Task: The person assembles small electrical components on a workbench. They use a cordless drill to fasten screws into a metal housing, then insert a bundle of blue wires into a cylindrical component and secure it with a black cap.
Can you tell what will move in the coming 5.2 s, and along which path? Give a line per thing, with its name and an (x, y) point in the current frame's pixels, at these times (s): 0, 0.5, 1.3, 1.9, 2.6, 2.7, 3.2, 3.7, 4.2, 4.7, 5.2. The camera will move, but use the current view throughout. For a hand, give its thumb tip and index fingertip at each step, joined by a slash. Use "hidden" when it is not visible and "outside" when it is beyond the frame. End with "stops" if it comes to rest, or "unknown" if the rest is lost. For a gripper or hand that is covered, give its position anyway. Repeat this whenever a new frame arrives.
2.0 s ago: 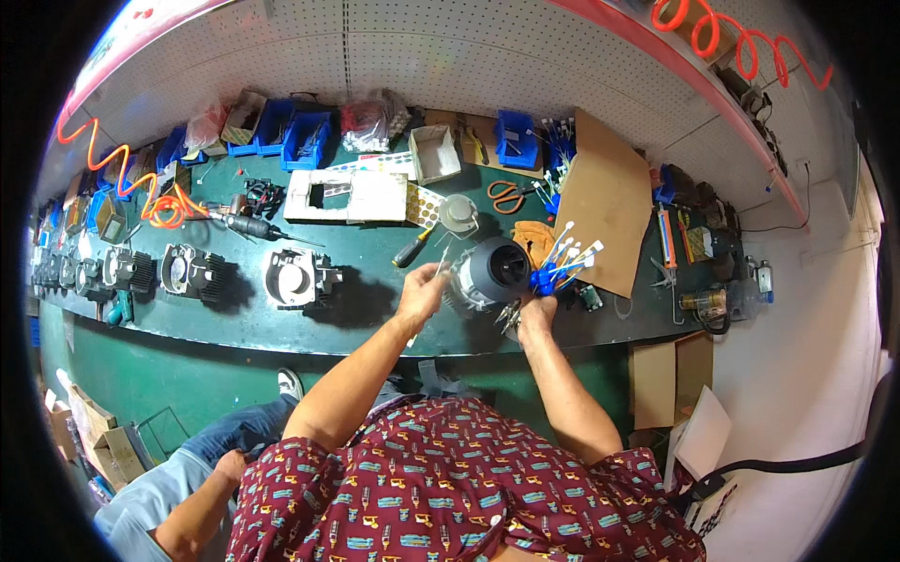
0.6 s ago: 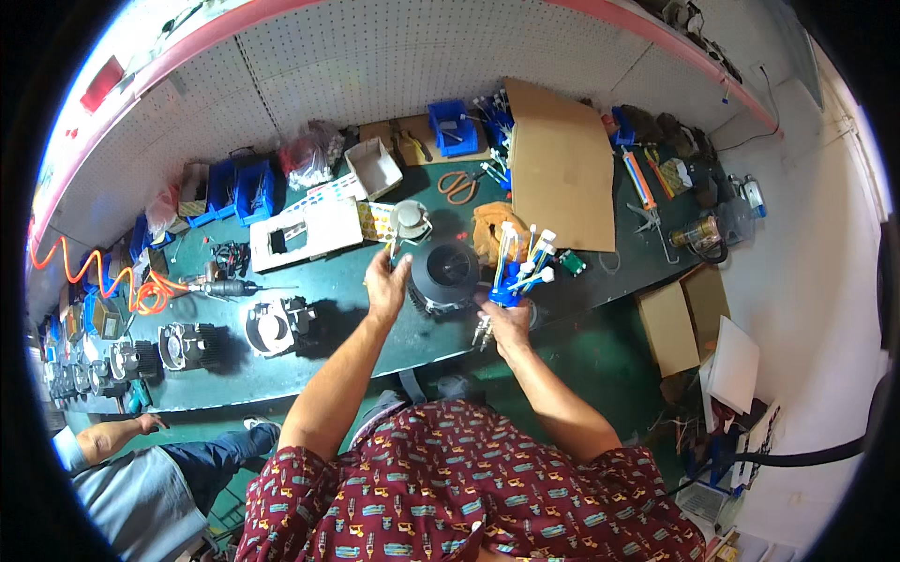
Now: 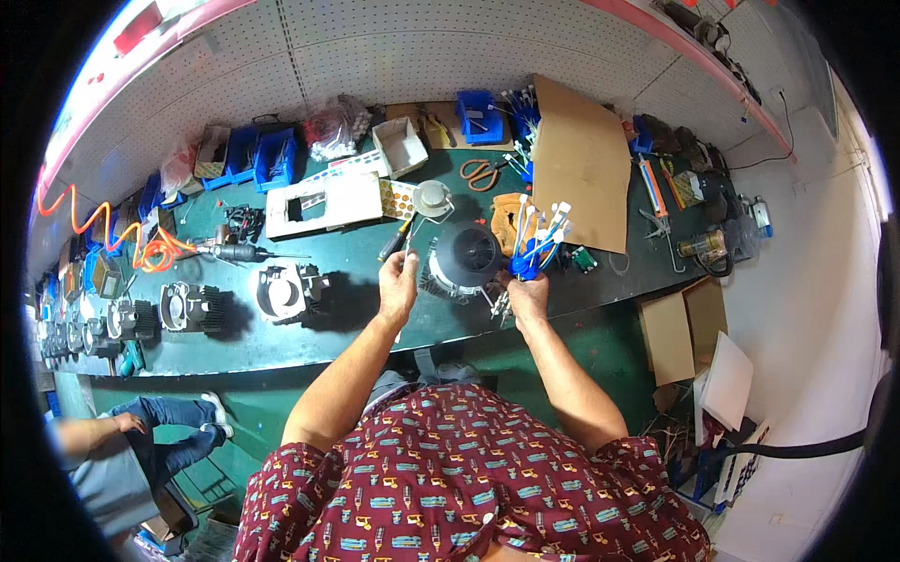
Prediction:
bundle of blue wires with white plugs: (527, 263) (542, 257) (537, 253) (520, 228) (517, 232) (516, 231) (516, 232) (518, 229) (519, 233) (618, 239) (430, 265)
single wire lead with blue cap: (402, 266) (419, 298) (381, 313) (401, 319) (400, 324) (399, 320) (407, 332) (407, 329) (393, 315) (366, 322) (367, 350)
left hand: (417, 253)/(417, 254) (432, 286)/(436, 288) (416, 285)/(413, 289) (430, 290)/(428, 298) (433, 287)/(430, 296) (434, 289)/(429, 296) (434, 290)/(435, 295) (434, 285)/(436, 292) (416, 294)/(417, 305) (394, 306)/(393, 305) (375, 329)/(377, 325)
right hand: (500, 275)/(505, 267) (517, 258)/(517, 255) (513, 258)/(518, 246) (512, 229)/(503, 230) (505, 233)/(501, 233) (504, 231)/(499, 232) (498, 245)/(499, 235) (501, 243)/(501, 233) (508, 236)/(502, 233) (572, 229)/(578, 225) (392, 298)/(386, 280)

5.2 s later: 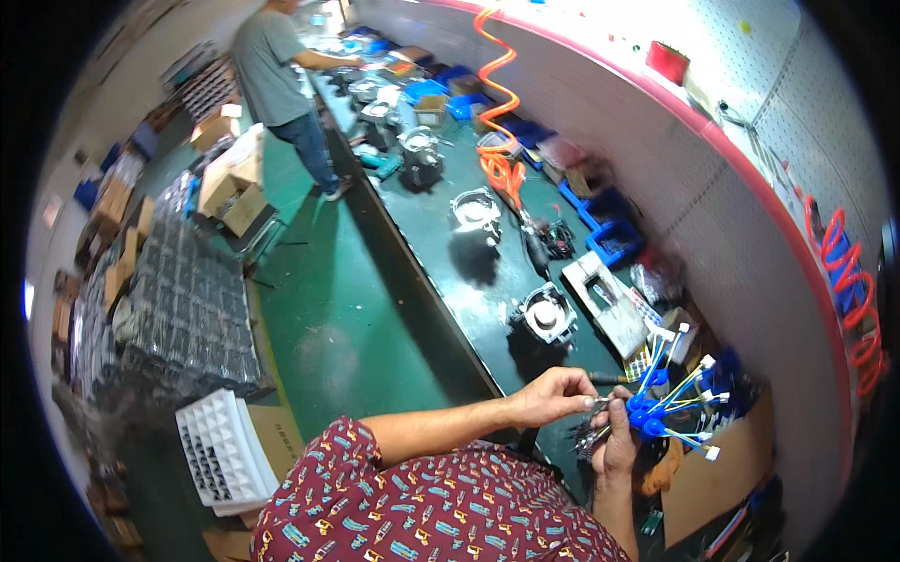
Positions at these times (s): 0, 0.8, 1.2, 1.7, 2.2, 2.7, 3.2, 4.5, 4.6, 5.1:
bundle of blue wires with white plugs: (645, 414) (607, 443) (615, 458) (620, 461) (635, 499) (641, 465) stops
single wire lead with blue cap: (570, 406) (529, 452) (532, 458) (547, 420) (540, 406) (552, 409) (548, 406) (550, 425) (551, 424) (566, 409)
left hand: (592, 405)/(591, 404) (564, 448)/(560, 440) (571, 457)/(566, 451) (575, 429)/(573, 426) (575, 416)/(567, 411) (585, 419)/(577, 415) (586, 418)/(579, 416) (591, 422)/(586, 425) (592, 423)/(586, 427) (587, 420)/(583, 420)
right hand: (613, 404)/(616, 392) (577, 437)/(574, 431) (586, 447)/(587, 443) (604, 441)/(606, 438) (626, 482)/(626, 488) (620, 457)/(633, 455) (617, 457)/(638, 454) (626, 457)/(633, 456) stops

